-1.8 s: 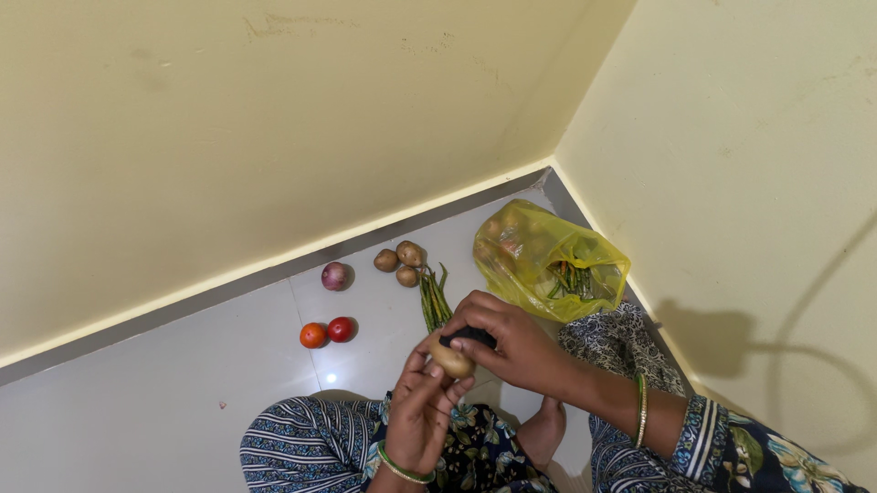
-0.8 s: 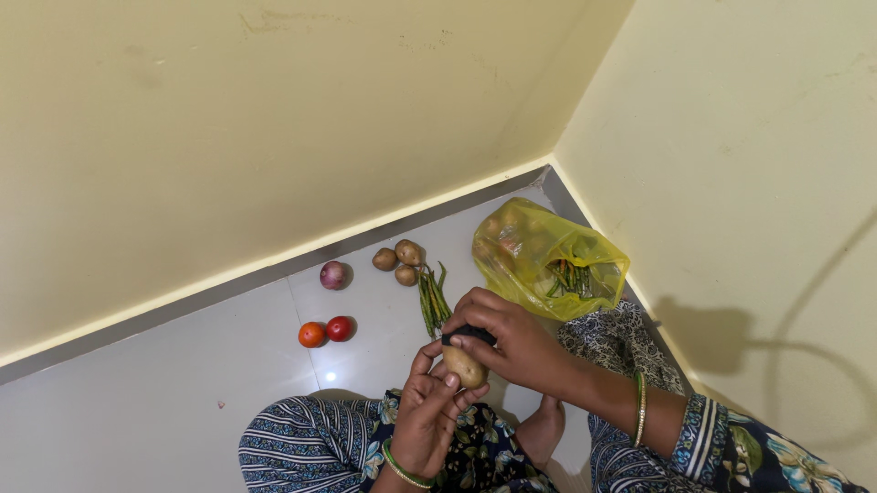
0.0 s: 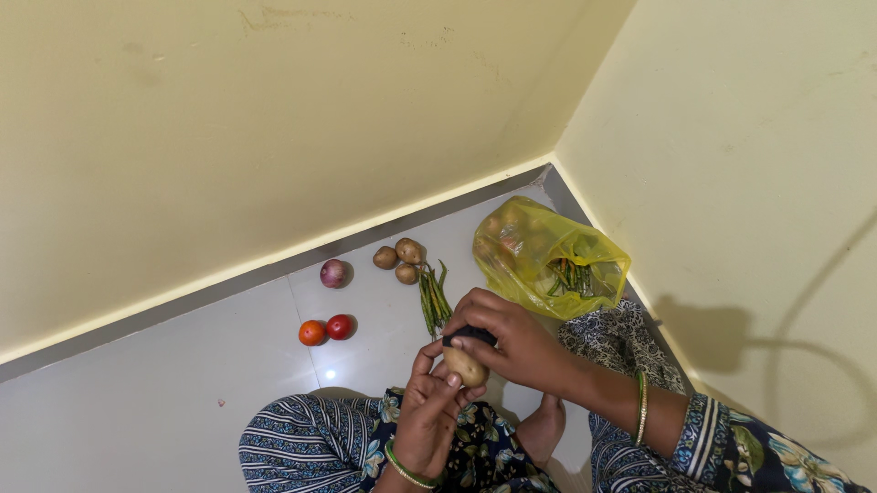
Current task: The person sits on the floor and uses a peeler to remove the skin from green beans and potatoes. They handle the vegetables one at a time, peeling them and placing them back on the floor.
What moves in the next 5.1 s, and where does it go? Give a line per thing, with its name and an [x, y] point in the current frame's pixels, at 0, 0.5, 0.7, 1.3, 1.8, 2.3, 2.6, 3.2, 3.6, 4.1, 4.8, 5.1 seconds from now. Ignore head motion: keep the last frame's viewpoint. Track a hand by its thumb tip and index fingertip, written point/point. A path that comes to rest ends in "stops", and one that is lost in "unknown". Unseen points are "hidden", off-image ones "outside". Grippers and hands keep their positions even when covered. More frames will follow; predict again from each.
brown potato: [465, 364] [454, 353] [445, 347] [471, 363] [443, 344] [449, 350] [452, 350] [439, 342] [446, 349] [436, 340] [447, 347] [443, 343]
left hand: [454, 374]/[450, 339] [441, 366]/[440, 336] [437, 362]/[432, 333] [464, 376]/[457, 338] [434, 361]/[429, 332] [442, 367]/[433, 336] [443, 368]/[433, 334] [432, 362]/[425, 329] [437, 366]/[428, 325] [426, 360]/[424, 328] stops

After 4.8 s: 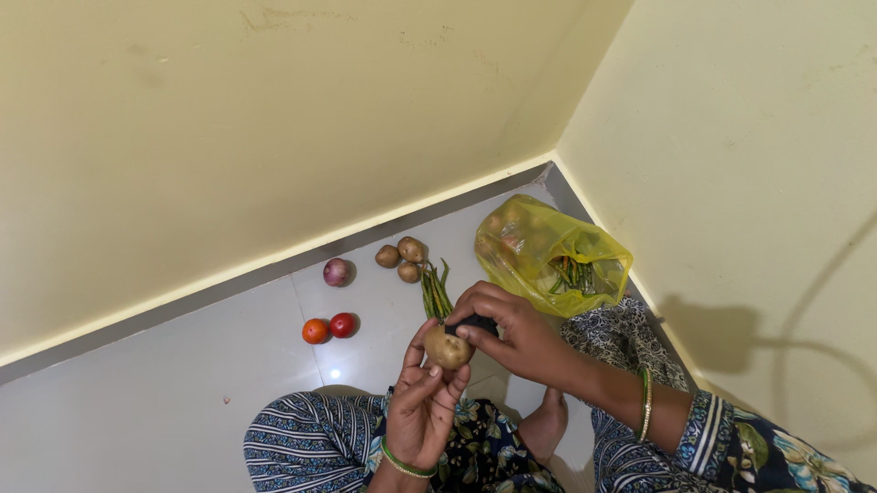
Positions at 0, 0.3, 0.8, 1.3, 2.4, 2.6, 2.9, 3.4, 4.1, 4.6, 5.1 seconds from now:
brown potato: [448, 346] [444, 343] [451, 350] [456, 355] [455, 354] [448, 350] [460, 360] [466, 364] [468, 365] [448, 350] [462, 360]
black peeler: [473, 326] [472, 326] [467, 342] [470, 332] [470, 332] [467, 340] stops
left hand: [438, 364]/[434, 323] [433, 362]/[429, 327] [436, 358]/[437, 327] [442, 360]/[442, 328] [441, 361]/[440, 329] [439, 358]/[433, 328] [452, 364]/[446, 332] [458, 367]/[452, 336] [461, 368]/[454, 336] [438, 354]/[434, 331] [453, 362]/[448, 337]
right hand: [461, 336]/[455, 324] [461, 335]/[455, 325] [457, 351]/[450, 338] [459, 339]/[452, 329] [459, 339]/[453, 328] [456, 349]/[450, 337] [457, 349]/[447, 335] [457, 343]/[451, 333] [458, 342]/[451, 332] [457, 354]/[450, 341] [458, 349]/[451, 336]

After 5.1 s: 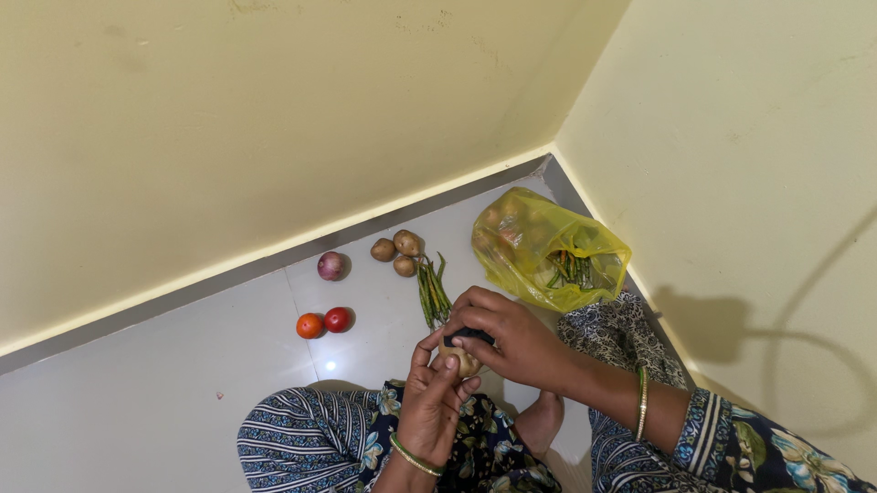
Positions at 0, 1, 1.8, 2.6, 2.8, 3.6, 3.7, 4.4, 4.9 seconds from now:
brown potato: [460, 356] [462, 356] [438, 342] [450, 341] [446, 338] [462, 352] stops
left hand: [452, 358]/[446, 333] [452, 359]/[448, 340] [426, 350]/[431, 333] [437, 352]/[440, 329] [437, 352]/[438, 326] [447, 357]/[457, 328] stops

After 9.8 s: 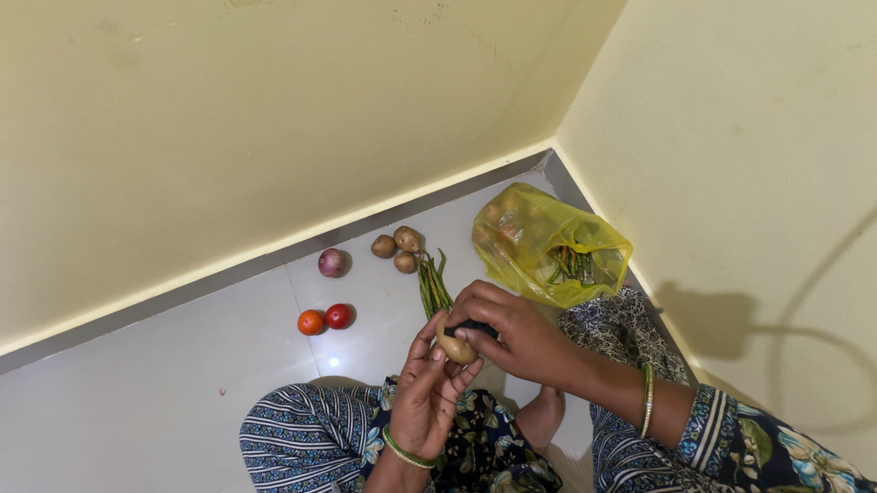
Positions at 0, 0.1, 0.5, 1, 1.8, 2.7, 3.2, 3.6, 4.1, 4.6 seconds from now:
brown potato: [458, 344] [459, 344] [466, 353] [469, 356] [461, 349] [450, 340] [463, 349] [441, 333] [467, 352] [439, 333]
left hand: [440, 349]/[445, 316] [441, 348]/[446, 316] [447, 354]/[454, 324] [448, 359]/[456, 327] [443, 352]/[448, 321] [437, 351]/[438, 321] [445, 356]/[447, 324] [428, 346]/[426, 318] [450, 358]/[450, 324] [428, 347]/[425, 316]

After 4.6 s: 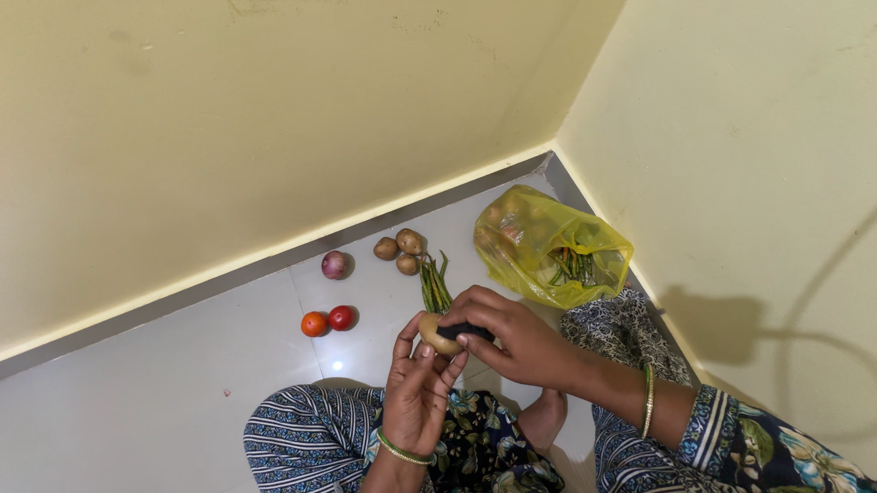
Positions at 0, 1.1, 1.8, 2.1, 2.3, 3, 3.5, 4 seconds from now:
brown potato: [440, 333] [435, 336] [458, 351] [439, 337] [439, 336] [454, 343] stops
left hand: [429, 346]/[426, 316] [420, 347]/[419, 317] [441, 359]/[441, 324] [425, 351]/[422, 316] [428, 350]/[424, 316] [438, 354]/[438, 320] stops

